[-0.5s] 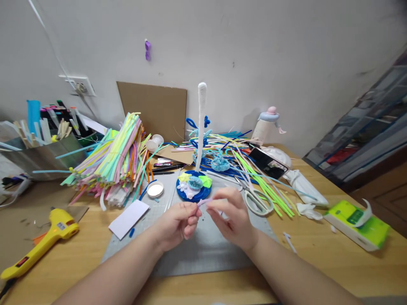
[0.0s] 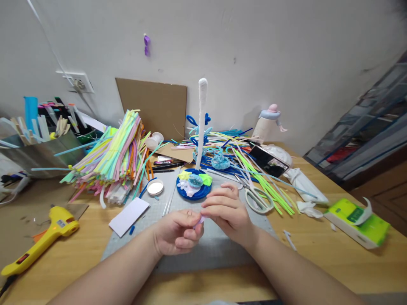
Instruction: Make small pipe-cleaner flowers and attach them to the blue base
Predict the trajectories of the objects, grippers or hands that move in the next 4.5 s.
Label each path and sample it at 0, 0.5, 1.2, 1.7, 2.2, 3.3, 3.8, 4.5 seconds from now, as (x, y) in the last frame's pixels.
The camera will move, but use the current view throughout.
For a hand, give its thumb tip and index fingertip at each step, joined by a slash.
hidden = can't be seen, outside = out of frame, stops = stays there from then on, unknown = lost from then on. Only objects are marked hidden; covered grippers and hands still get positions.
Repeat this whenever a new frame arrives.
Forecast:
short lilac pipe cleaner: (202, 219) (201, 206) (201, 228) (212, 221) (206, 206) (210, 208) (210, 211) (211, 213)
left hand: (200, 219)/(200, 230) (199, 206)/(201, 217) (201, 223)/(196, 237) (204, 216)/(201, 229) (200, 202)/(202, 210) (201, 207)/(198, 216) stops
right hand: (209, 212)/(201, 215) (208, 209)/(205, 210) (212, 231)/(204, 231) (208, 222)/(205, 225) (202, 208)/(205, 211) (204, 209)/(209, 216) (206, 215)/(203, 219) (207, 216)/(205, 221)

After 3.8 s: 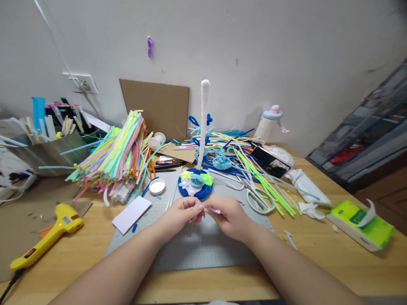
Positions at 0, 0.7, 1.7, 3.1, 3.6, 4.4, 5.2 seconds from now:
short lilac pipe cleaner: (211, 210) (212, 212) (206, 204) (203, 203) (226, 217) (251, 189) (196, 208)
white-handled scissors: (257, 197) (257, 197) (257, 197) (233, 255) (245, 255) (273, 207) (262, 198)
left hand: (205, 204)/(202, 217) (205, 206)/(200, 216) (202, 210)/(200, 219) (200, 200)/(203, 211) (232, 220)/(227, 230) (254, 189)/(250, 194) (198, 214)/(197, 208)
right hand: (207, 213)/(204, 218) (207, 214)/(205, 220) (201, 206)/(207, 211) (218, 263)/(226, 262) (243, 263)/(236, 261) (265, 199)/(272, 212) (196, 204)/(194, 208)

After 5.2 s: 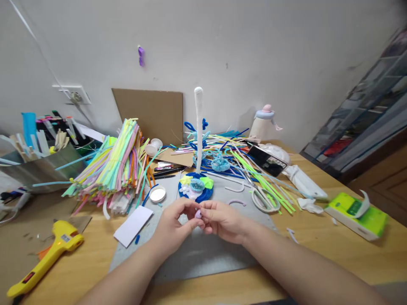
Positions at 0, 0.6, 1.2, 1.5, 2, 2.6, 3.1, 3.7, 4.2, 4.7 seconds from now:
short lilac pipe cleaner: (198, 214) (194, 214) (180, 238) (181, 236) (182, 228) hidden hidden (187, 225) hidden hidden
small folded lilac pipe-cleaner piece: hidden hidden (200, 223) (200, 223) (200, 223) (200, 222) (200, 221) (204, 215) hidden hidden
left hand: (202, 220)/(200, 214) (198, 212)/(196, 210) (179, 234)/(181, 239) (181, 234)/(181, 240) (179, 236)/(180, 239) (180, 240)/(182, 233) (192, 219)/(190, 218) (192, 209)/(190, 211) (190, 213)/(191, 217) (192, 216)/(193, 220)
right hand: (199, 211)/(196, 215) (196, 212)/(198, 213) (202, 208)/(203, 209) (202, 211)/(203, 211) (202, 212)/(201, 212) (201, 227)/(198, 227) (200, 223)/(197, 219) (204, 214)/(205, 217) (212, 226)/(210, 230) (211, 225)/(211, 229)

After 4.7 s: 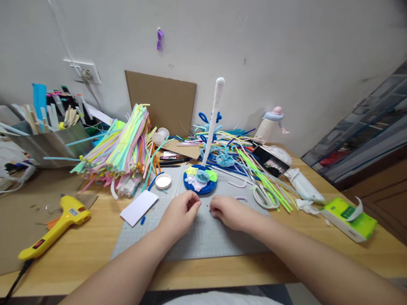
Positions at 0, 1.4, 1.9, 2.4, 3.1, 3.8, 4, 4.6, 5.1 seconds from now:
short lilac pipe cleaner: hidden hidden hidden hidden (215, 194) (212, 201) (212, 202) (210, 205) (212, 210)
left hand: (200, 202)/(200, 206) (200, 208)/(201, 209) (199, 208)/(201, 210) (193, 205)/(195, 201) (220, 196)/(213, 195) (217, 207)/(211, 202) (217, 208)/(211, 203) (217, 210)/(208, 206) (219, 215)/(212, 211)
right hand: (215, 213)/(215, 217) (217, 214)/(215, 216) (216, 214)/(213, 213) (216, 213)/(214, 213) (219, 195)/(219, 196) (216, 205)/(214, 202) (216, 205)/(214, 203) (215, 209)/(213, 206) (216, 215)/(216, 212)

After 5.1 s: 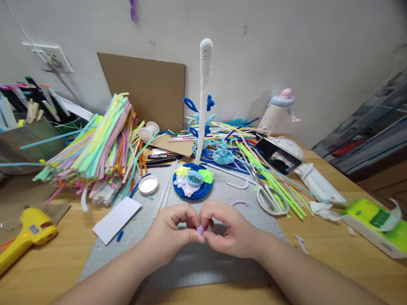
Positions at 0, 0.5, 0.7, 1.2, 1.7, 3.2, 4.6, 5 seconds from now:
short lilac pipe cleaner: (200, 229) (199, 224) (197, 221) stops
left hand: (208, 238)/(200, 231) (207, 232)/(200, 220) (206, 226)/(201, 223) (201, 215)/(199, 216) (204, 218)/(200, 215) (200, 225)/(201, 219) (206, 226)/(197, 223) (205, 223)/(198, 223)
right hand: (206, 235)/(204, 232) (206, 230)/(203, 231) (206, 224)/(200, 228) (204, 223)/(199, 225) (201, 217)/(203, 219) (198, 222)/(200, 222) (205, 226)/(201, 226) (202, 218)/(202, 221)

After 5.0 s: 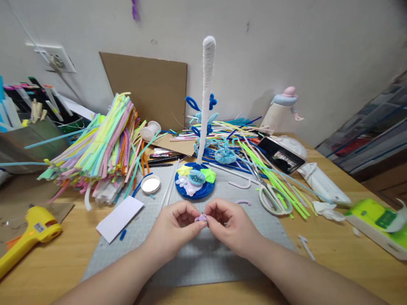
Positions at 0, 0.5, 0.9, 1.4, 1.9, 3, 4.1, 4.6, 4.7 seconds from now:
left hand: (208, 223)/(201, 222) (203, 224)/(205, 225) (209, 222)/(206, 223) (208, 223)/(203, 226) (198, 216)/(201, 215) (194, 218)/(197, 219) (197, 221)/(199, 223) stops

